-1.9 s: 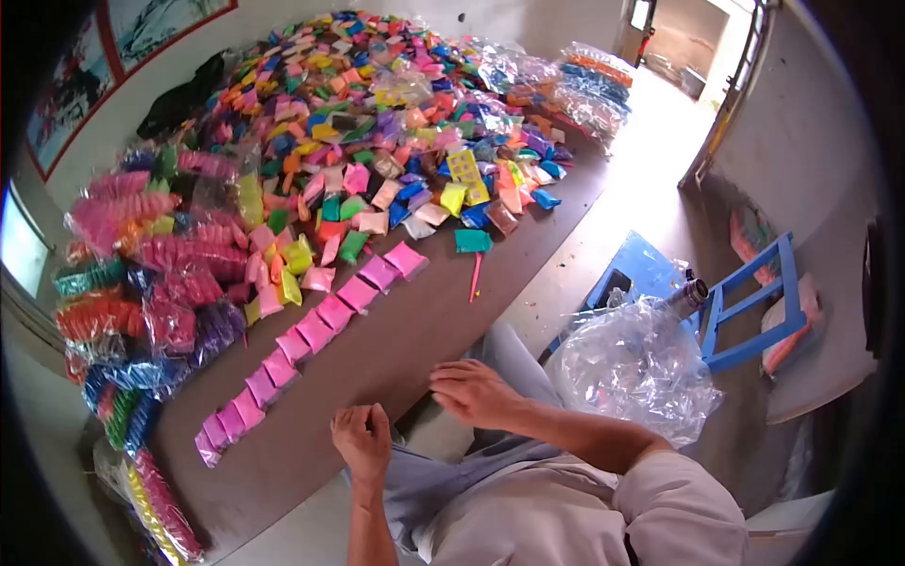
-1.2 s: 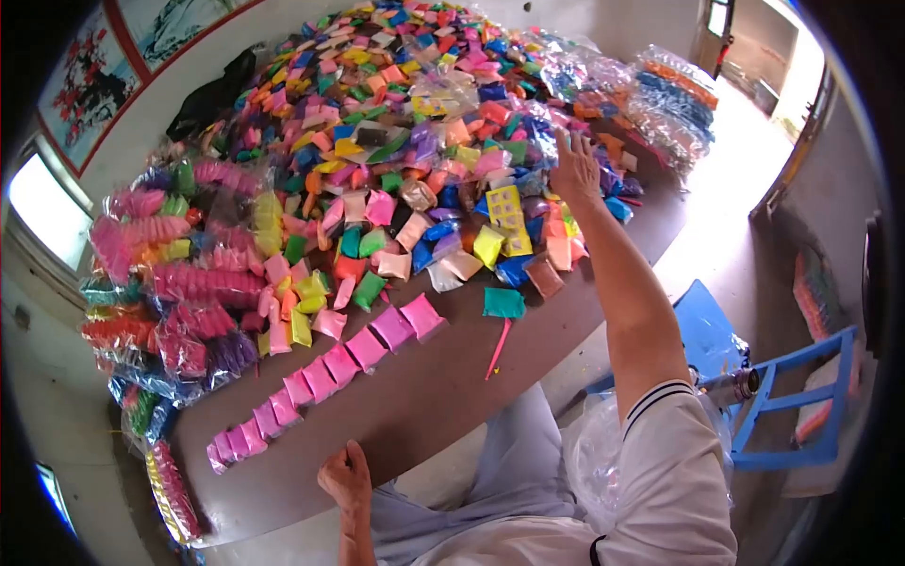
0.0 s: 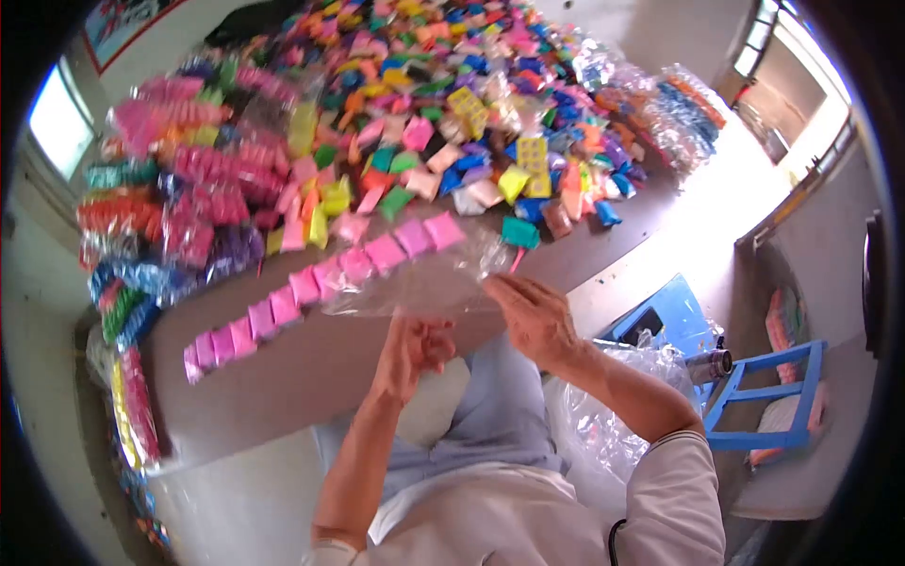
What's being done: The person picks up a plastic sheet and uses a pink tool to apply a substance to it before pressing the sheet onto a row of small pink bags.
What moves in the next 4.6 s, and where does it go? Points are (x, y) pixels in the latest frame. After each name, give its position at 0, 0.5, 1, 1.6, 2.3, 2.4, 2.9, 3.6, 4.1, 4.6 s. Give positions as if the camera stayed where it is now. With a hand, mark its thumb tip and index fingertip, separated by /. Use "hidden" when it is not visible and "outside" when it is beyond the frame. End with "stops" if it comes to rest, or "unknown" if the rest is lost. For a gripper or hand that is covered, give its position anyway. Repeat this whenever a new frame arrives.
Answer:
clear plastic bag: (417, 280) (395, 309) (395, 319) (410, 332) (437, 366) (428, 367) (417, 366) (384, 340) (394, 319) (397, 315)
left hand: (393, 304)/(441, 327) (326, 338)/(363, 342) (333, 358)/(357, 363) (334, 355)/(360, 368) (369, 429)/(372, 415) (388, 448)/(375, 429) (414, 450)/(376, 421) (331, 395)/(349, 403) (333, 362)/(346, 373) (330, 345)/(343, 357)
right hand: (500, 308)/(488, 286) (475, 340)/(458, 332) (474, 258)/(446, 252) (425, 299)/(427, 302) (460, 355)/(453, 330) (449, 350)/(437, 331) (434, 356)/(418, 346) (457, 322)/(459, 288) (483, 297)/(480, 268) (505, 272)/(531, 280)

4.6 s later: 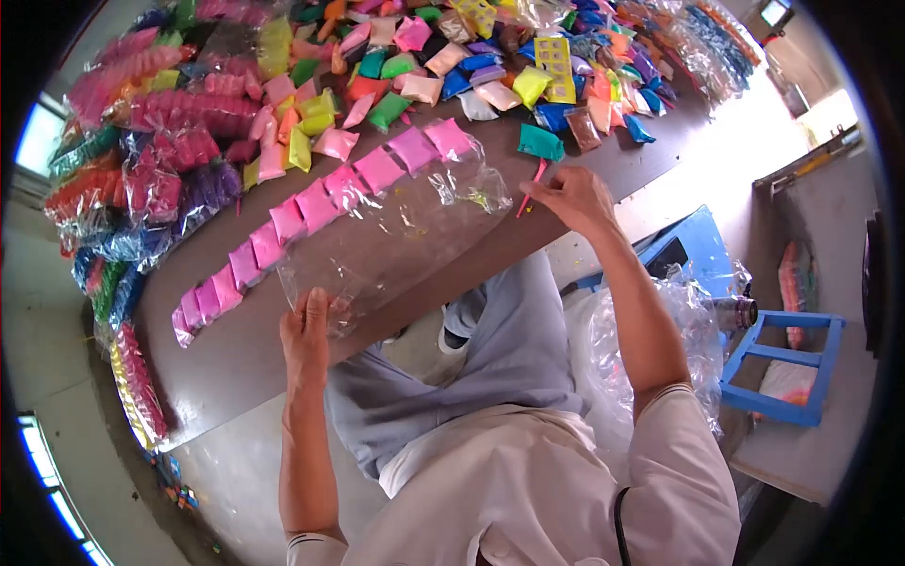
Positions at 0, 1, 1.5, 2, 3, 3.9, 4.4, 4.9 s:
clear plastic bag: (396, 243) (381, 242) (394, 245) (423, 245) (403, 269) (391, 264) (397, 262) (412, 263)
thin pink tool: (532, 188) (612, 186) (597, 170) (566, 212) (508, 208) (472, 198) (463, 211) (477, 197)
left hand: (317, 288)/(336, 299) (309, 297)/(337, 310) (320, 301)/(340, 316) (349, 311)/(356, 320) (331, 307)/(346, 336) (314, 278)/(304, 281) (328, 247)/(316, 238) (405, 248)/(398, 246)
right hand: (524, 189)/(555, 198) (606, 181)/(605, 182) (616, 183)/(593, 157) (544, 190)/(537, 170) (480, 216)/(475, 212) (457, 198)/(453, 193) (453, 208)/(452, 206) (463, 199)/(456, 192)

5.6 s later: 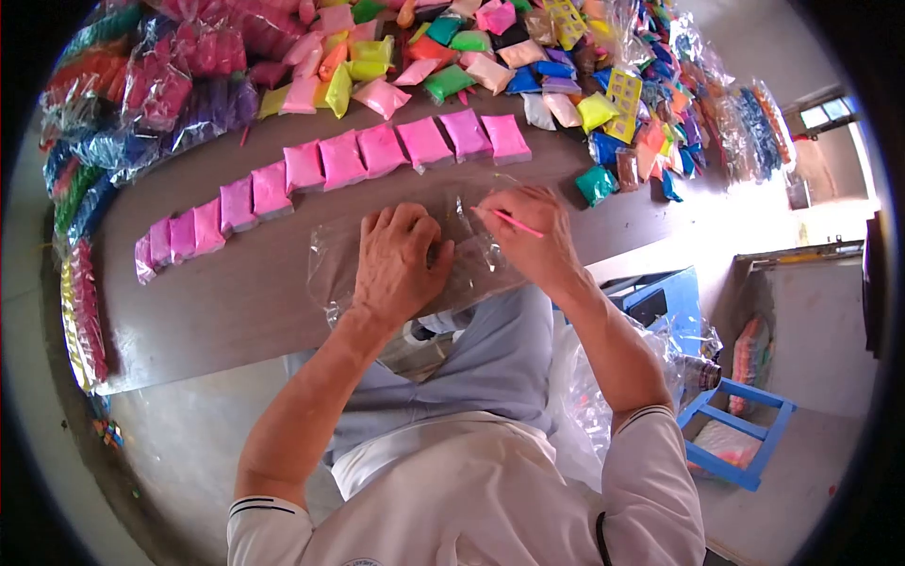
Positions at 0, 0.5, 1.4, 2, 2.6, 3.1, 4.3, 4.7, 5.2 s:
clear plastic bag: (421, 258) (423, 258) (435, 271) (441, 256) stops
thin pink tool: (513, 222) (507, 200) (504, 224) (550, 202) (532, 199) (533, 193) (539, 183) (552, 183) (559, 179)
left hand: (439, 246)/(431, 237) (445, 251)/(433, 240) (450, 285)/(441, 276) stops
right hand: (482, 210)/(488, 207) (476, 197)/(479, 199) (484, 215)/(492, 221) (527, 185)/(535, 190) (516, 187)/(518, 189) (508, 180)/(513, 182) (517, 177)/(520, 182) (511, 182)/(517, 183) (517, 183)/(511, 185)

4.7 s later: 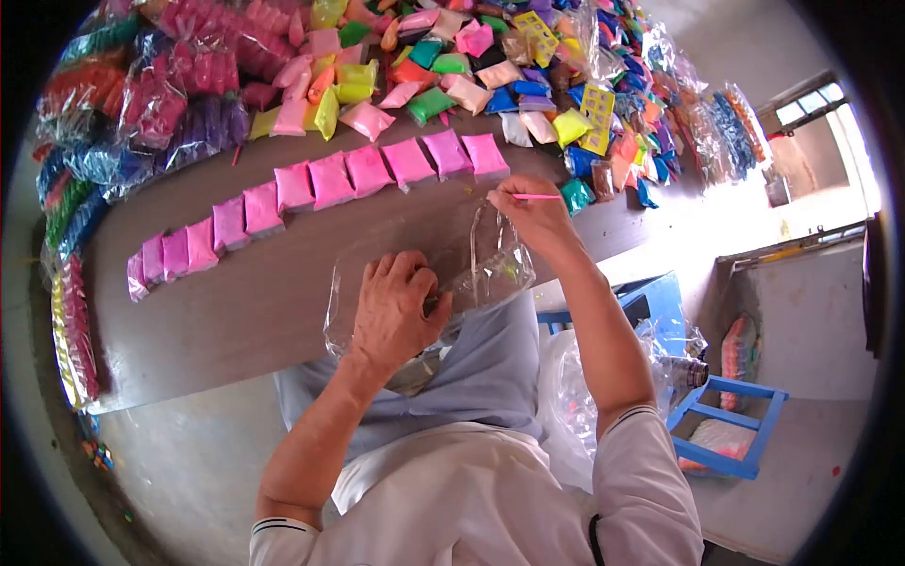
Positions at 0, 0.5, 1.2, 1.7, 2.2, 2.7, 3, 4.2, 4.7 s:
thin pink tool: (530, 197) (537, 192) (545, 213) (534, 280) (538, 280) (531, 237) (509, 229) (522, 243) (518, 257)
left hand: (440, 299)/(429, 292) (440, 301)/(429, 294) (440, 296)/(429, 292) (443, 256)/(427, 263) (470, 239)/(462, 239) (464, 245)/(456, 242) stops
right hand: (491, 198)/(497, 198) (497, 198)/(491, 201) (503, 208)/(503, 200) (504, 278)/(504, 268) (505, 278)/(509, 271) (499, 240)/(497, 238) (494, 244)/(494, 240) (494, 252)/(497, 249) (496, 255)/(498, 252)

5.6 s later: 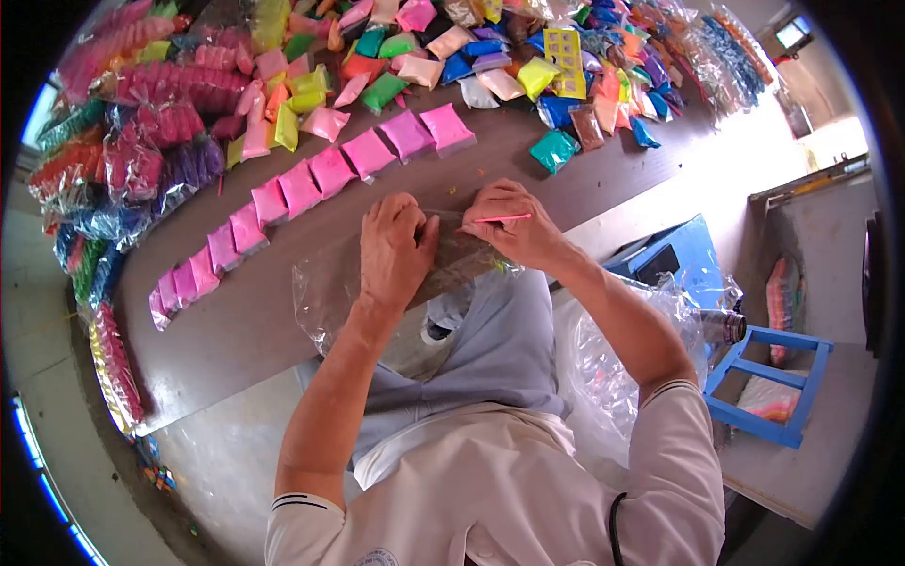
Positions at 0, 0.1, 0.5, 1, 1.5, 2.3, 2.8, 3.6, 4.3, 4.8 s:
clear plastic bag: (403, 276) (402, 279) (406, 278) (405, 275) (408, 266) (406, 270) (405, 268) (409, 270) (373, 291) (375, 289)
thin pink tool: (499, 218) (495, 229) (523, 220) (510, 215) (511, 187) (486, 200) (482, 199) (512, 181) (491, 280) (499, 274)
left hand: (432, 224)/(419, 227) (430, 224)/(419, 227) (426, 221)/(416, 223) (424, 215)/(414, 217) (430, 221)/(419, 222) (428, 225)/(418, 225) (428, 228)/(418, 228) (429, 231)/(417, 231) (395, 247)/(382, 249) (391, 223)/(378, 234)
right hand: (467, 236)/(470, 230) (466, 237)/(470, 230) (490, 233)/(493, 233) (480, 237)/(483, 230) (488, 186)/(489, 184) (464, 192)/(470, 192) (467, 180)/(472, 181) (469, 189)/(479, 189) (460, 246)/(453, 241) (469, 257)/(461, 247)

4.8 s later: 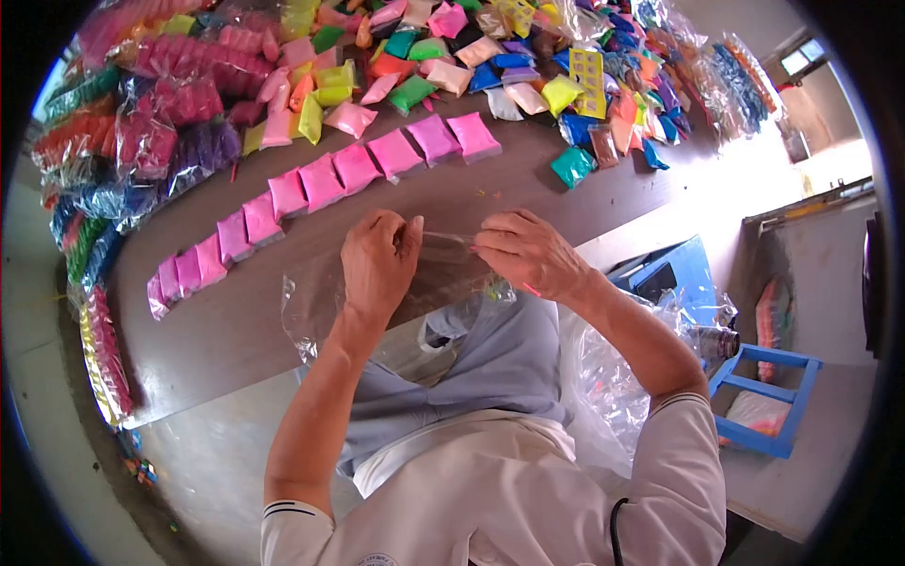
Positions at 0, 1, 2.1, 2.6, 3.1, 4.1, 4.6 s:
clear plastic bag: (396, 290) (392, 302) stops
thin pink tool: (520, 282) (492, 268) (496, 259) (500, 267) (503, 271) (497, 271) (504, 263)
left hand: (416, 225)/(402, 234) (432, 248)/(414, 250) stops
right hand: (492, 263)/(485, 253) (473, 255)/(483, 260) (472, 257)/(472, 255) (474, 265)/(475, 264) (477, 269)/(476, 267) (474, 265)/(474, 263) (476, 260)/(478, 257)

